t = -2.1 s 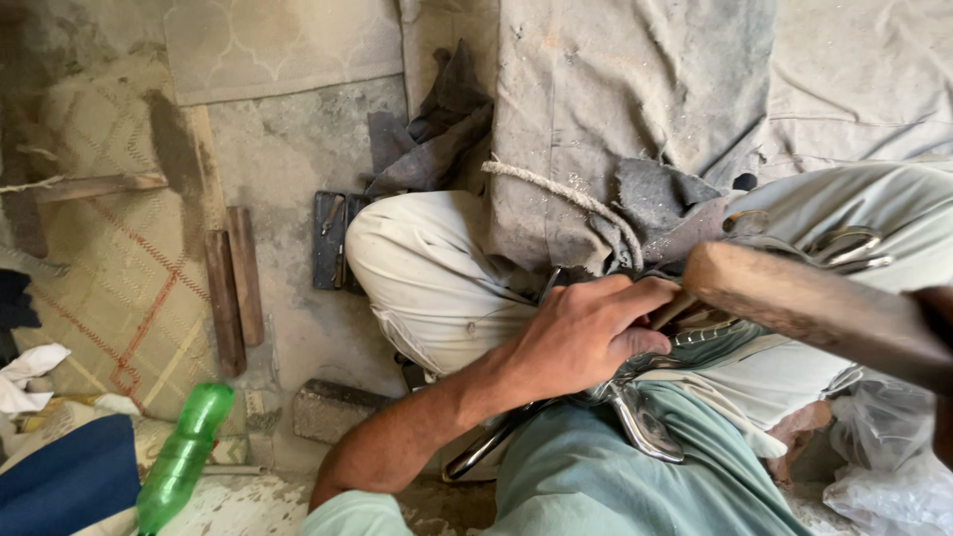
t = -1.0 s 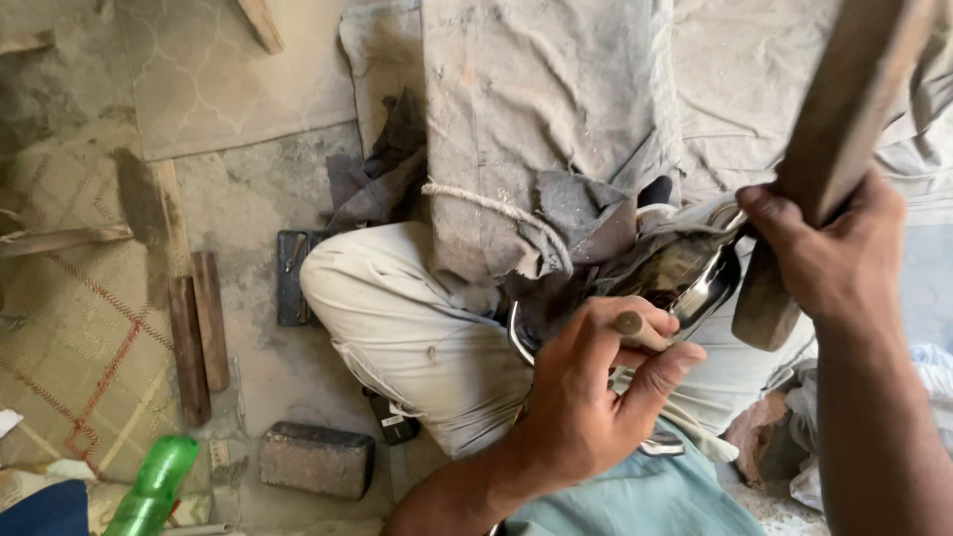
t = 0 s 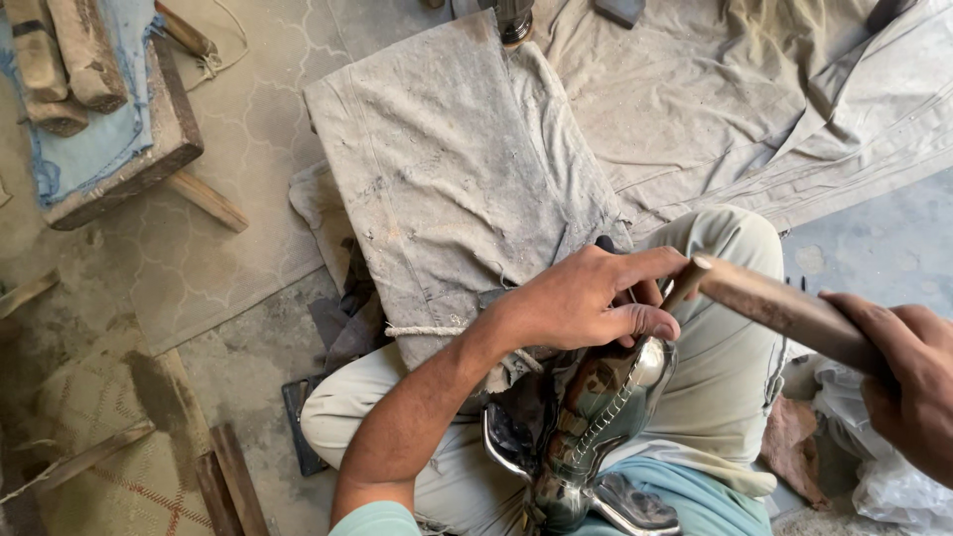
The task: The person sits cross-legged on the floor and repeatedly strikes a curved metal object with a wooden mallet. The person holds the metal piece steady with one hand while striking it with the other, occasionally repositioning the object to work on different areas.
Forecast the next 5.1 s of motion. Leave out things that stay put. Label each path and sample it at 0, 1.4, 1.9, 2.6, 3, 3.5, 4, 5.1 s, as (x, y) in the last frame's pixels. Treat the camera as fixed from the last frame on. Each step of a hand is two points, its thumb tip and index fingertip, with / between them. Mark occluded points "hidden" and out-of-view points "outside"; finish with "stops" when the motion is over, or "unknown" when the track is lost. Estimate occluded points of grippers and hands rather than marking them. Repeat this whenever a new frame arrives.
flat wooden mallet: (804, 319) (778, 288) (813, 307) (902, 322) (795, 241) (781, 288) (909, 290) (767, 288)
short cylindrical punch: (683, 286) (663, 281) (703, 318) (684, 323) (648, 286) (665, 298) (700, 333) (651, 304)
left hand: (680, 334)/(693, 277) (672, 327)/(658, 293) (686, 358)/(704, 309) (655, 345)/(700, 316) (656, 330)/(638, 303) (672, 345)/(657, 305) (677, 370)/(711, 328) (655, 346)/(636, 312)
right hand: (882, 377)/(845, 302) (865, 332)/(818, 266) (875, 354)/(852, 291) (853, 352)/(863, 309) (859, 309)/(816, 250) (879, 322)/(837, 262) (853, 374)/(852, 303) (859, 334)/(820, 256)

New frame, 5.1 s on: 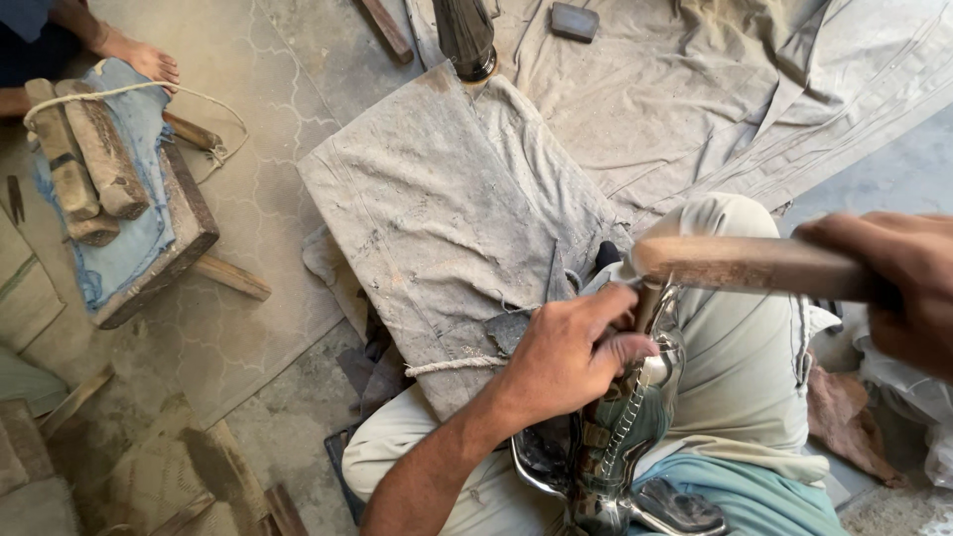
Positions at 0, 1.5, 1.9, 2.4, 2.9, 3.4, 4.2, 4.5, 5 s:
flat wooden mallet: (767, 266) (845, 353) (839, 381) (720, 246) (725, 217) (852, 264) (759, 257) (752, 257) (867, 217)
short cylindrical punch: (648, 305) (713, 380) (701, 410) (573, 331) (594, 282) (665, 297) (656, 307) stops
shiny curved metal jug: (618, 421) (617, 433) (612, 441) (620, 403) (648, 382) (628, 423) stops
left hand: (659, 346)/(635, 315) (655, 369)/(719, 366) (656, 382)/(707, 392) (589, 356)/(579, 319) (620, 317)/(600, 282) (671, 343)/(677, 275) (663, 343)/(655, 301) (664, 349)/(645, 302) (668, 349)/(651, 297)
right hand: (870, 296)/(811, 226) (834, 350)/(853, 298) (865, 341)/(887, 303) (679, 288)/(712, 254) (684, 260)/(713, 245) (808, 304)/(827, 284) (860, 290)/(850, 242) (838, 310)/(811, 251) (814, 301)/(839, 298)

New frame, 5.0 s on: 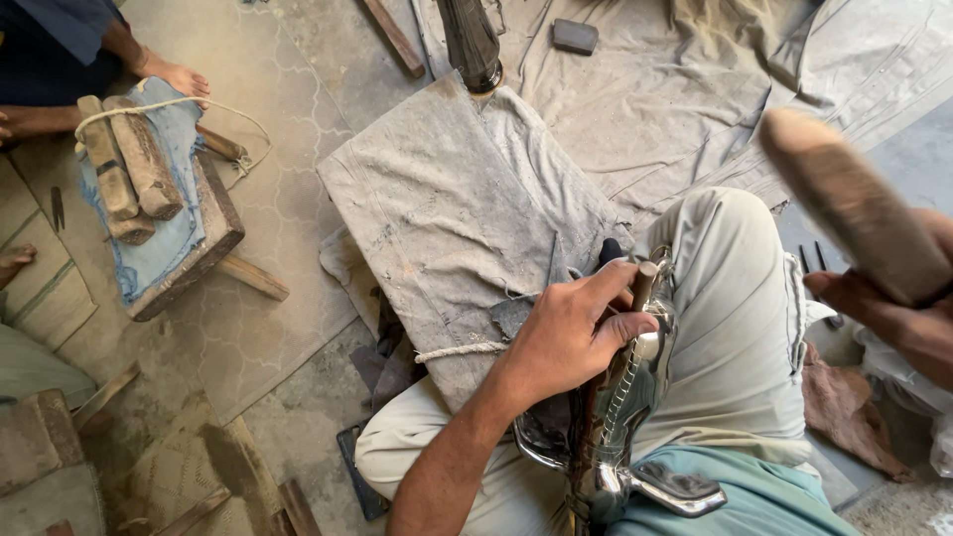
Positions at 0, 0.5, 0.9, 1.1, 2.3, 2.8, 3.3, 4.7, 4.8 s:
flat wooden mallet: (856, 208) (867, 218) (925, 338) (924, 357) (785, 274) (797, 253) (777, 281) (775, 287) (841, 257)
short cylindrical punch: (642, 289) (672, 302) (697, 363) (692, 403) (647, 321) (637, 312) (663, 318) (641, 333) (650, 330)
left hand: (660, 326)/(644, 280) (669, 335)/(680, 287) (655, 357)/(704, 355) (652, 370)/(689, 378) (655, 339)/(662, 299) (655, 339)/(637, 303) (671, 351)/(664, 303) (648, 354)/(648, 315) (645, 351)/(653, 311)
right hand: (809, 291)/(834, 288) (817, 293)/(848, 266) (823, 307)/(856, 261) (823, 328)/(844, 275) (837, 288)/(829, 244) (853, 301)/(829, 242) (863, 307)/(832, 254) (849, 301)/(837, 262) (828, 304)/(836, 272)

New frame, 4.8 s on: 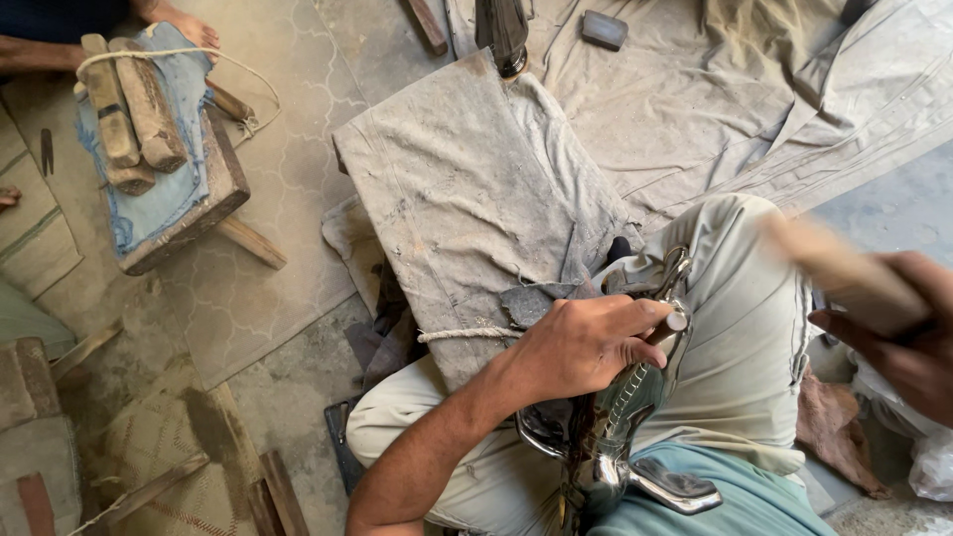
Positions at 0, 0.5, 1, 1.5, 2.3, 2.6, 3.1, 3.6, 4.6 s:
flat wooden mallet: (852, 277) (783, 282) (784, 297) (888, 264) (868, 412) (848, 311) (811, 295) (802, 301) (789, 298)
short cylindrical punch: (666, 329) (657, 324) (641, 320) (677, 329) (706, 428) (664, 363) (667, 335) (666, 347) (656, 341)
left hand: (658, 350)/(671, 311) (660, 350)/(668, 310) (660, 350)/(644, 313) (675, 360)/(678, 315) (667, 398)/(704, 408) (661, 367)/(672, 352) (667, 363)/(669, 320) (656, 353)/(675, 327) (667, 366)/(658, 324)
right hand: (833, 321)/(845, 291) (842, 300)/(840, 247) (866, 327)/(838, 265) (850, 328)/(861, 278) (843, 379)/(835, 314) (875, 323)/(892, 284) (881, 311)/(858, 268) (872, 294)/(853, 256) (878, 319)/(857, 269)

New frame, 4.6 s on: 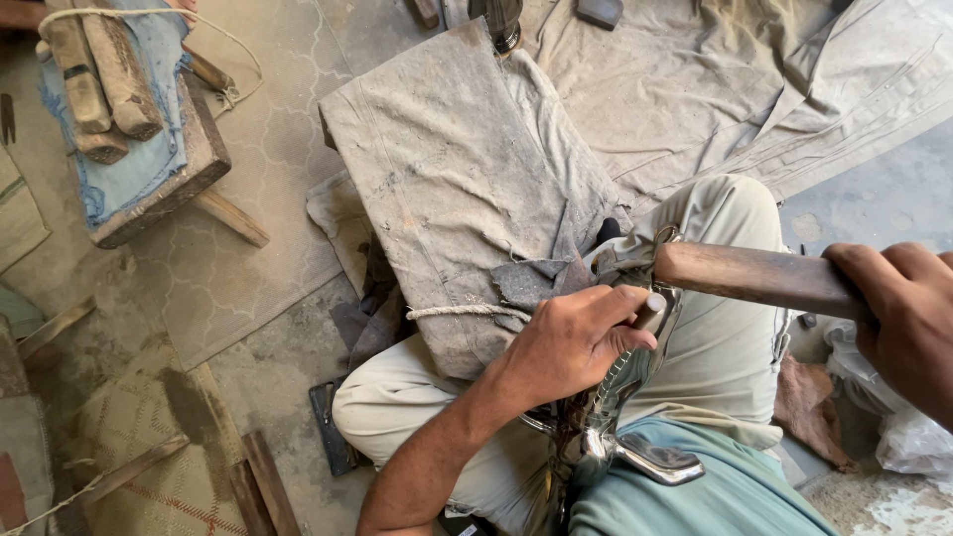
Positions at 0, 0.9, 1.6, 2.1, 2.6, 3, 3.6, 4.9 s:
flat wooden mallet: (774, 278) (866, 399) (775, 262) (767, 284) (825, 276) (776, 279) (911, 287) (874, 242)
short cylindrical punch: (646, 316) (684, 407) (646, 316) (642, 321) (640, 312) (629, 314) (669, 345) (645, 319)
left hand: (656, 341)/(649, 299) (646, 376)/(680, 384) (637, 335)/(650, 297) (633, 330)/(658, 293) (640, 339)/(636, 302) (644, 338)/(640, 303) (649, 358)/(674, 333) (634, 342)/(646, 308)
right hand: (858, 299)/(841, 250) (795, 337)/(832, 296) (843, 279)/(828, 240) (813, 287)/(817, 245) (820, 316)/(831, 268) (847, 310)/(835, 260) (828, 314)/(845, 277) (824, 285)/(827, 258)

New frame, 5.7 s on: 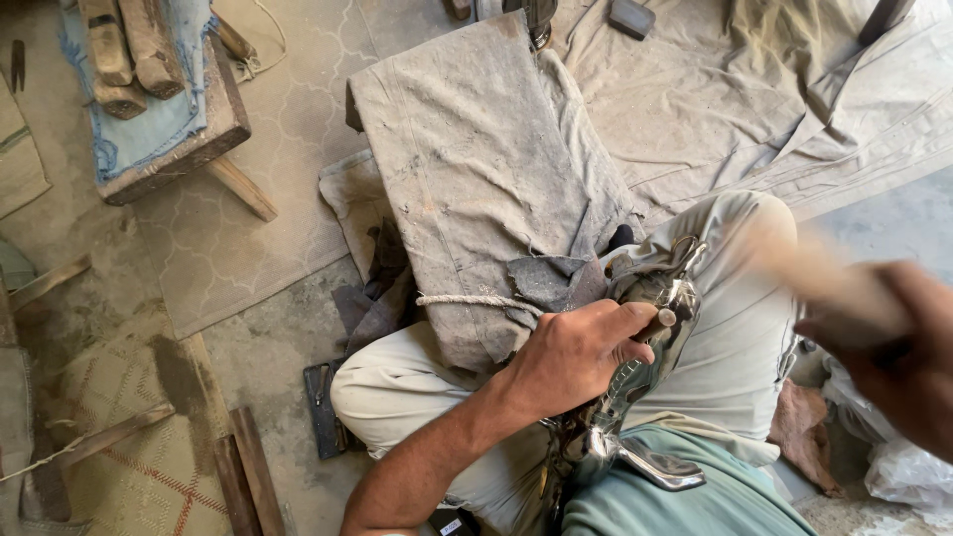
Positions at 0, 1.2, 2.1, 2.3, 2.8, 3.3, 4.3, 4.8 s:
flat wooden mallet: (834, 286) (817, 396) (804, 324) (755, 319) (775, 311) (796, 390) (808, 321) (770, 306)
short cylindrical punch: (655, 326) (695, 422) (658, 357) (636, 340) (640, 346) (685, 400) (641, 361) (619, 344)
left hand: (651, 353)/(652, 313) (665, 388)/(691, 396) (644, 366)/(663, 338) (641, 364)/(651, 328) (643, 363)/(647, 335) (647, 378)/(689, 380) (628, 369)/(644, 340) (622, 369)/(624, 335)
right hand: (833, 335)/(836, 284) (825, 389)/(845, 327) (824, 339)/(820, 304) (832, 339)/(816, 280) (862, 329)/(842, 280) (829, 391)/(834, 329) (843, 334)/(818, 284) (798, 339)/(795, 285)

